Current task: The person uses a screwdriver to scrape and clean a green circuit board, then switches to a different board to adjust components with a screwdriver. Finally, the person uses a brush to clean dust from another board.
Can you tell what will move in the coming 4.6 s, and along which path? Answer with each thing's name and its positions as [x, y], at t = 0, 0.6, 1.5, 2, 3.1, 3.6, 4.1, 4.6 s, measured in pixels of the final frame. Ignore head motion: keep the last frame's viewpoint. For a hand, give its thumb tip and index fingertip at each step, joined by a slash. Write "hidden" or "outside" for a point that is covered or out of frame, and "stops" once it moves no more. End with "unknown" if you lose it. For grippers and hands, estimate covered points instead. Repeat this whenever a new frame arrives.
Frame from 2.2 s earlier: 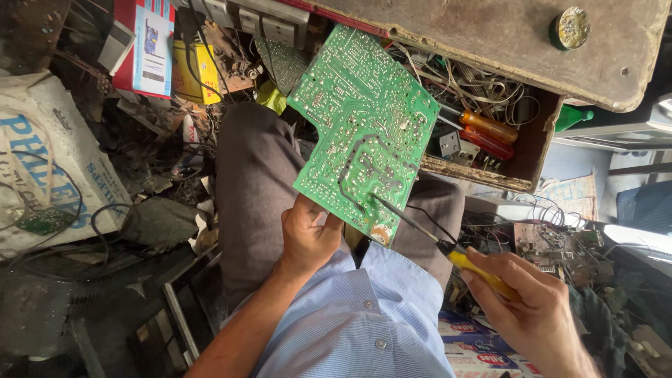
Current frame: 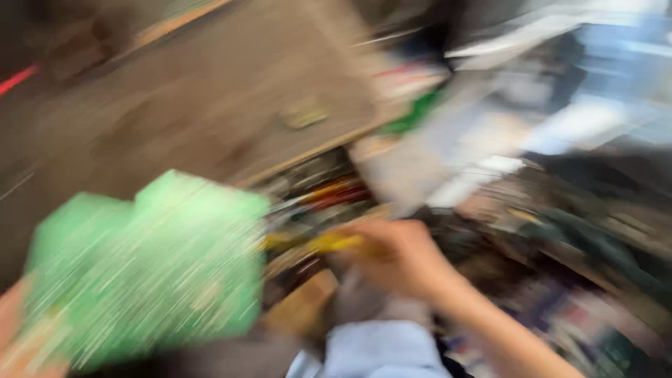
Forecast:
green circuit board: hidden [166, 257] [175, 248] [175, 249] [183, 248] [179, 253] stops
yellow-handled soldering iron (screwdriver-like tool): [320, 244] [264, 271] [244, 262] [242, 263] [248, 259] [249, 260] [246, 265] [246, 268]
right hand: [349, 264]/[341, 237] [285, 283]/[277, 260] [260, 272]/[253, 252] [261, 274]/[250, 255] [267, 268]/[258, 253] [268, 269]/[259, 255] [264, 277]/[256, 258] [265, 279]/[256, 260]

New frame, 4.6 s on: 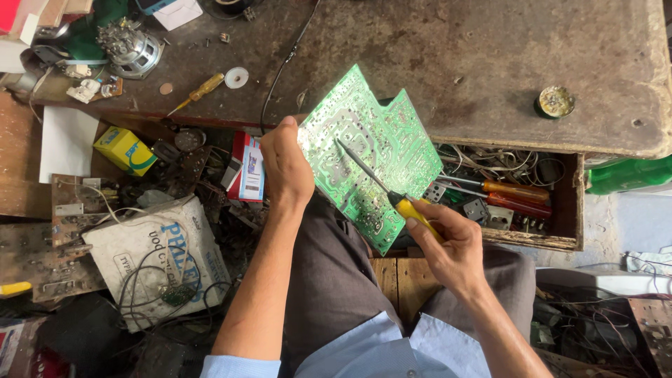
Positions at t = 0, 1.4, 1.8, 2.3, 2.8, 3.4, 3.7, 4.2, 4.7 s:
yellow-handled soldering iron (screwdriver-like tool): [401, 204] [392, 206] [394, 209] [405, 208] [390, 206] [388, 205] [388, 207] [385, 208] [379, 208]
left hand: [285, 121]/[308, 138] [289, 115]/[292, 159] [296, 123]/[307, 158] [300, 126]/[324, 140] [300, 118]/[317, 134] [319, 105]/[337, 131] [317, 104]/[336, 128] [319, 103]/[335, 128] [318, 98]/[334, 123]
right hand: [412, 222]/[412, 203] [403, 224]/[402, 206] [403, 227]/[404, 207] [412, 225]/[416, 204] [397, 221]/[400, 204] [396, 221]/[399, 203] [395, 223]/[397, 205] [392, 226]/[392, 209] [386, 225]/[388, 208]

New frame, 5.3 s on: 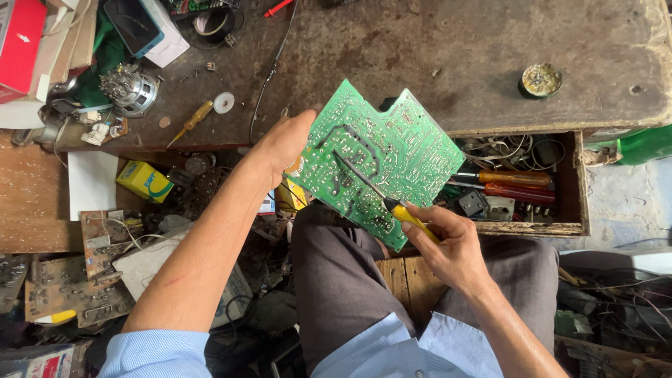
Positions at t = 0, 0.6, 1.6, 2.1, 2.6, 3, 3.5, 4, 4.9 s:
yellow-handled soldering iron (screwdriver-like tool): [398, 210] [398, 208] [391, 217] [387, 223] [393, 224] stops
left hand: [317, 110]/[335, 135] [312, 124]/[327, 140] [314, 123]/[327, 141] [315, 122]/[321, 143] [312, 120]/[314, 147] [314, 121]/[318, 147] [316, 122]/[319, 148] [316, 120]/[314, 147] [316, 119]/[313, 147]
right hand: [406, 226]/[407, 208] [408, 224]/[407, 207] [401, 238]/[402, 215] [396, 246]/[397, 227] [402, 246]/[403, 225] [403, 241]/[404, 221] [401, 242]/[401, 225] stops

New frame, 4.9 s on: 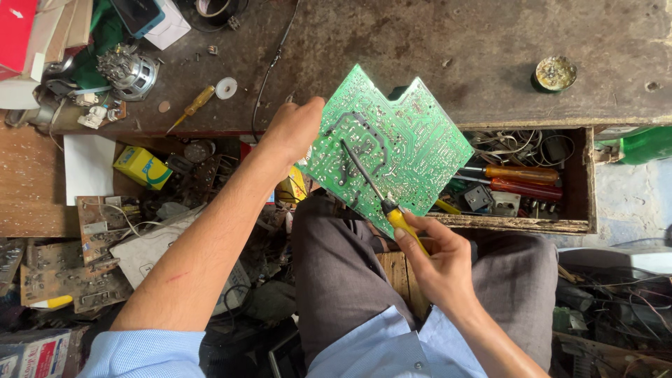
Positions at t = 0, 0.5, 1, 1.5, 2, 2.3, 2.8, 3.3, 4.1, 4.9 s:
green circuit board: [384, 150] [383, 154] [383, 153] [382, 153] [385, 157] [384, 162] [398, 169] [407, 166] stops
yellow-handled soldering iron (screwdriver-like tool): [394, 214] [398, 208] [412, 194] [412, 193] [410, 196] [412, 203] [432, 213] [444, 215] [443, 220] outside
left hand: [317, 106]/[313, 134] [316, 107]/[313, 134] [318, 92]/[311, 130] [334, 84]/[314, 137] [332, 95]/[328, 132] [328, 93]/[325, 137] [339, 106]/[350, 134] [354, 92]/[367, 124] [359, 93]/[373, 119] [337, 141]/[356, 134]
right hand: [400, 234]/[402, 218] [405, 229]/[409, 208] [425, 214]/[421, 193] [424, 213]/[421, 192] [421, 215]/[420, 194] [423, 221]/[421, 200] [438, 235]/[435, 213] [459, 236]/[455, 210] [457, 243]/[454, 219] outside

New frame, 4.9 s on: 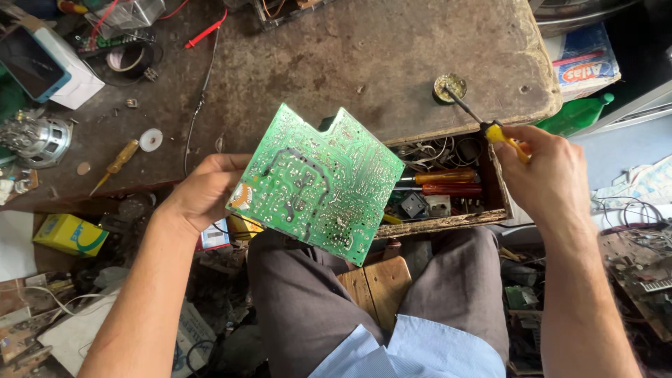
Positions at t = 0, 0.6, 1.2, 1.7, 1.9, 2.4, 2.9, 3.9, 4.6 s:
green circuit board: [316, 184] [319, 181] [318, 179] [331, 170] [332, 169] [325, 177] [324, 177] [336, 161] [339, 161]
yellow-handled soldering iron (screwdriver-like tool): [492, 131] [376, 233] [353, 234] [395, 228] [395, 223] [373, 231] [364, 231] [354, 181] [369, 181]
left hand: [255, 174]/[271, 165] [259, 183]/[269, 166] [259, 179]/[269, 164] [282, 163]/[295, 152] [287, 165]/[295, 154] [272, 178]/[280, 165] [272, 177]/[278, 165] [295, 153]/[304, 149] [193, 197]/[226, 186]
right hand: [500, 143]/[508, 126] [392, 249]/[390, 226] [365, 253]/[362, 231] [408, 245]/[403, 223] [409, 242]/[405, 221] [387, 251]/[385, 229] [377, 253]/[375, 230] [323, 227]/[354, 177] [336, 220]/[366, 181]

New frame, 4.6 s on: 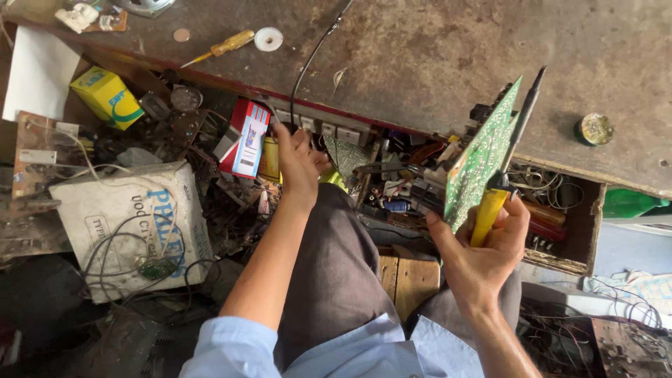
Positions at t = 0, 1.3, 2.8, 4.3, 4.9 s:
green circuit board: [472, 160] [559, 204] [556, 206] [427, 140] [450, 154]
yellow-handled soldering iron (screwdriver-like tool): [496, 193] [599, 229] [594, 229] [431, 188] [442, 209]
left hand: [280, 124]/[307, 126] [567, 196]/[579, 169] [547, 202]/[580, 182] [428, 218]/[426, 206] [460, 241]/[462, 220]
right hand: [436, 214]/[492, 191] [511, 260]/[576, 230] [511, 260]/[572, 229] [429, 215]/[440, 198] [441, 231]/[449, 217]

